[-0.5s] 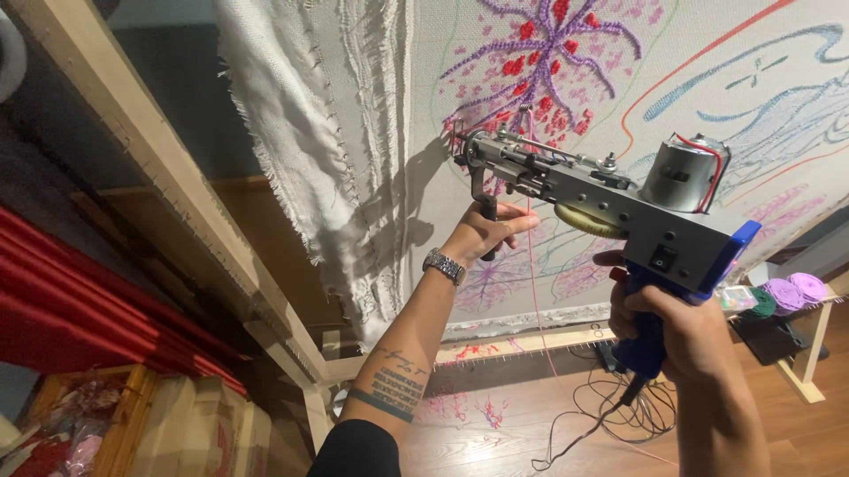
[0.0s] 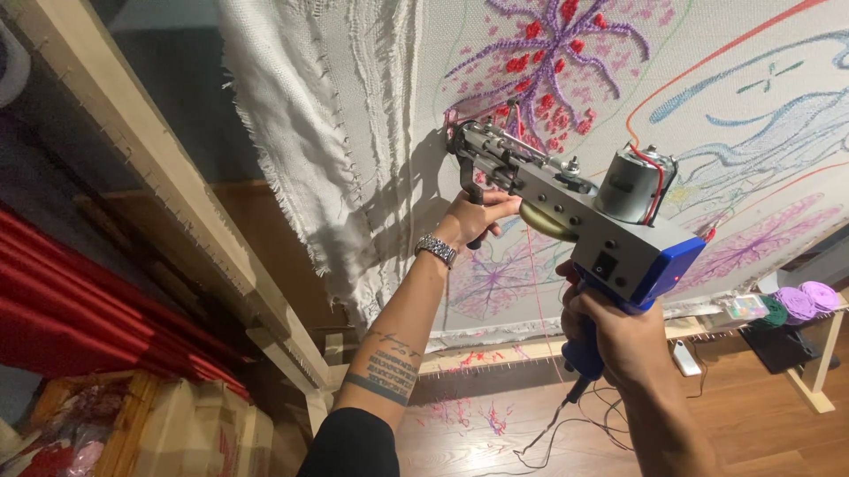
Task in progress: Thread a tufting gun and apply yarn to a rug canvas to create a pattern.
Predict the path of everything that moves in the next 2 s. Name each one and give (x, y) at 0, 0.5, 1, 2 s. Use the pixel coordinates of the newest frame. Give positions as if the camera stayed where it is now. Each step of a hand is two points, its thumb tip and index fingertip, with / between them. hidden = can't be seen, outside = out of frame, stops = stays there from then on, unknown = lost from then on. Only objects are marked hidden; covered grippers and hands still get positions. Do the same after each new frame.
silver and blue tufting gun: (584, 219) (599, 211) (670, 236) (708, 257)
left hand: (518, 206)/(513, 201) (527, 200)/(528, 199) (572, 225)/(572, 218) (581, 244)/(587, 233)
right hand: (572, 304)/(572, 280) (594, 305)/(580, 265) (682, 335)/(653, 276) (720, 357)/(685, 298)

